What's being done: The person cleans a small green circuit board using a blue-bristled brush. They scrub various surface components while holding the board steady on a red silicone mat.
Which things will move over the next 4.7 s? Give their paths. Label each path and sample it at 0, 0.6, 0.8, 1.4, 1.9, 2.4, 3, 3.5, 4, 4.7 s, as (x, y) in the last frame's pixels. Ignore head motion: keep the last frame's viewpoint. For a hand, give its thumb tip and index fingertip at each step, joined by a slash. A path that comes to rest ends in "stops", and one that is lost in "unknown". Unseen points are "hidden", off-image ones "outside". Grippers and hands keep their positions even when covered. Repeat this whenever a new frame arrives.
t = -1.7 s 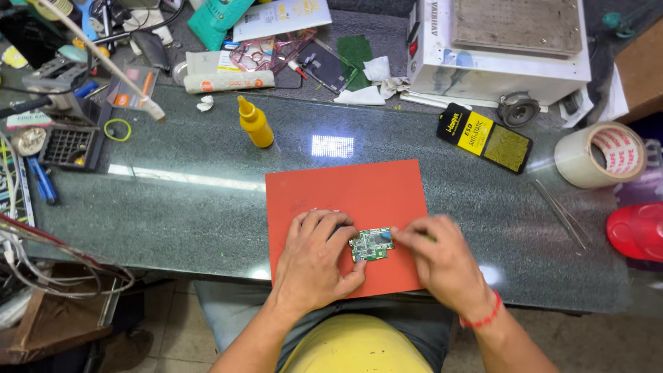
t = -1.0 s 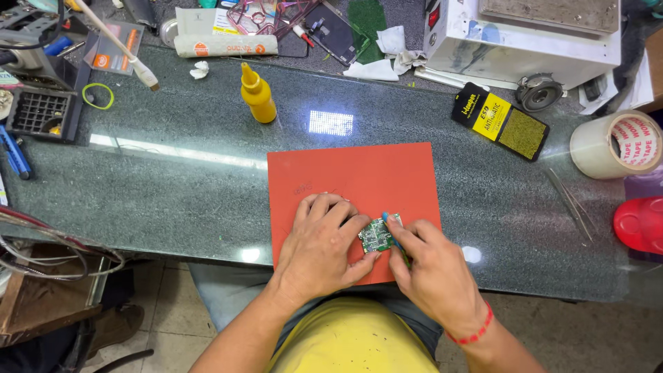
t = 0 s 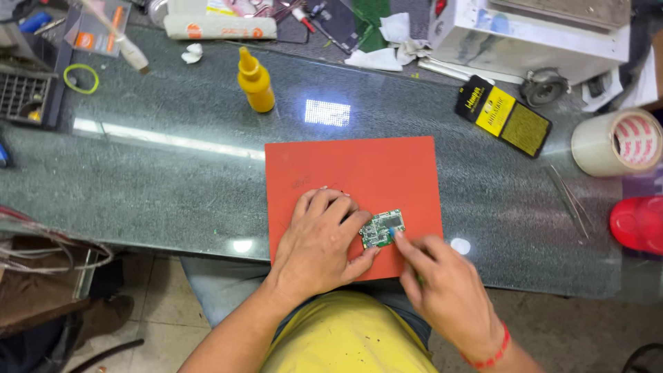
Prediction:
blue-bristled brush with green handle: (405, 253) (408, 250) (402, 224) (418, 211) (425, 205) (420, 214) (410, 225) (428, 215) (427, 214) (422, 221)
right hand: (403, 265)/(395, 234) (404, 259)/(395, 229) (413, 247)/(399, 222) (427, 216)/(402, 211) (423, 222)/(402, 219) (424, 227)/(398, 220) (416, 232)/(398, 223) (427, 227)/(414, 222) stops

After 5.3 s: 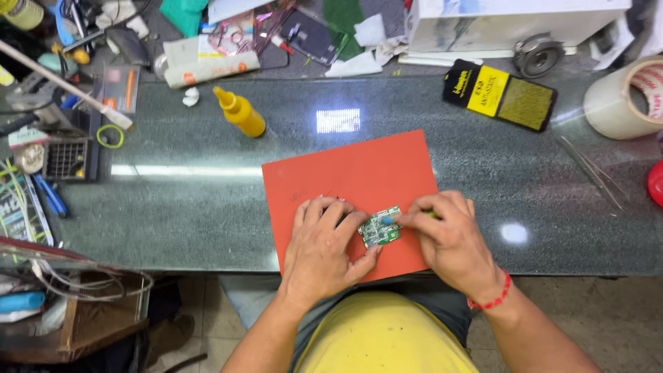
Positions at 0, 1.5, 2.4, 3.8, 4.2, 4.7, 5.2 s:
small green circuit board: (380, 228) (380, 225) (379, 227) (369, 231) stops
blue-bristled brush with green handle: (413, 218) (406, 211) (408, 210) (388, 222) (403, 213) (392, 222) (395, 221)
left hand: (375, 250)/(364, 217) (374, 248)/(362, 212) (372, 249)/(361, 217) (363, 253)/(351, 218) (363, 252)/(353, 220) (363, 256)/(353, 220) (365, 258)/(353, 224)
right hand: (420, 227)/(404, 221) (420, 220)/(404, 215) (424, 223)/(409, 218) (400, 223)/(389, 223) (420, 224)/(403, 223) (408, 223)/(397, 223) (410, 226)/(400, 224)

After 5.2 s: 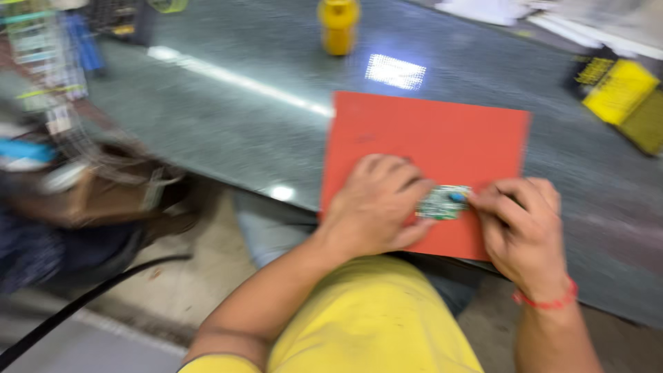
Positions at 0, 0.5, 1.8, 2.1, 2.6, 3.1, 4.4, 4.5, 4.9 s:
blue-bristled brush with green handle: (468, 197) (473, 199) (476, 191) (477, 209) (457, 192) (446, 191) (477, 193) (470, 203) (468, 209)
right hand: (482, 207)/(475, 202) (490, 210)/(485, 212) (492, 198)/(479, 195) (486, 217)/(475, 214) (474, 201)/(461, 197) (461, 201)/(450, 198) (497, 203)/(481, 197) (491, 212)/(475, 209) (488, 221)/(468, 216)

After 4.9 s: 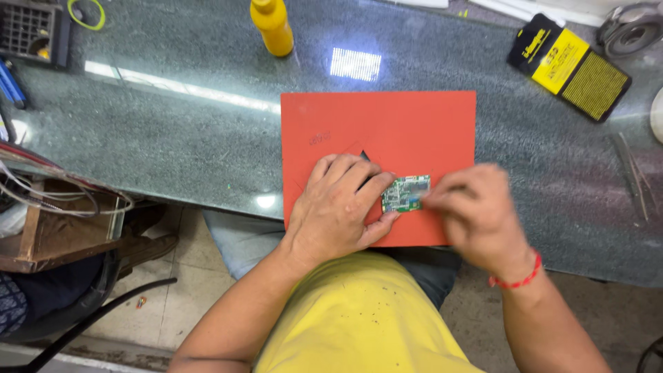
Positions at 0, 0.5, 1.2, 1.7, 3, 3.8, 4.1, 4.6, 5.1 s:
small green circuit board: (405, 194) (403, 191) (405, 187) (410, 186) (414, 188) (411, 191) (419, 187) (420, 189) (412, 191)
blue-bristled brush with green handle: (429, 197) (419, 185) (437, 201) (442, 204) (421, 198) (421, 184) (446, 176) (447, 170) (449, 180)
left hand: (390, 216)/(389, 176) (389, 214)/(386, 175) (390, 212)/(389, 172) (396, 210)/(395, 172) (402, 216)/(398, 173) (403, 213)/(400, 171) (404, 214)/(400, 173) (407, 214)/(402, 173) (397, 214)/(396, 179)
right hand: (449, 205)/(429, 204) (437, 195)/(420, 191) (441, 208)/(429, 198) (445, 213)/(434, 204) (428, 208)/(410, 198) (432, 191)/(421, 191) (457, 179)/(448, 176) (455, 178)/(453, 171) (436, 198)/(441, 163)

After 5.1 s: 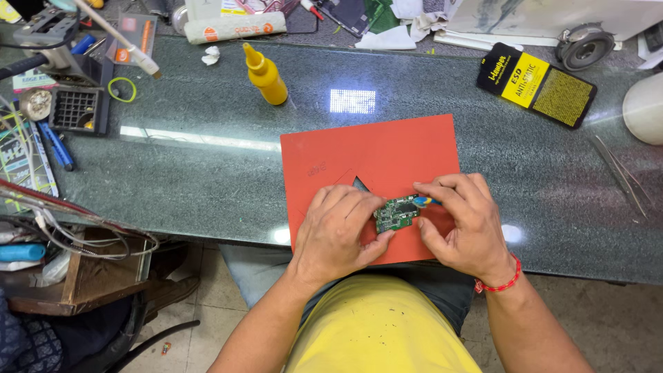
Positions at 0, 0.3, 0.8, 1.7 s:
blue-bristled brush with green handle: (430, 201) (434, 223) (439, 224) (440, 234)
left hand: (387, 237)/(381, 204) (378, 227)/(381, 186) (372, 205)/(377, 186) (395, 264)/(394, 190)
right hand: (422, 218)/(419, 186) (422, 232)/(415, 191) (406, 236)/(409, 193) (406, 263)/(412, 196)

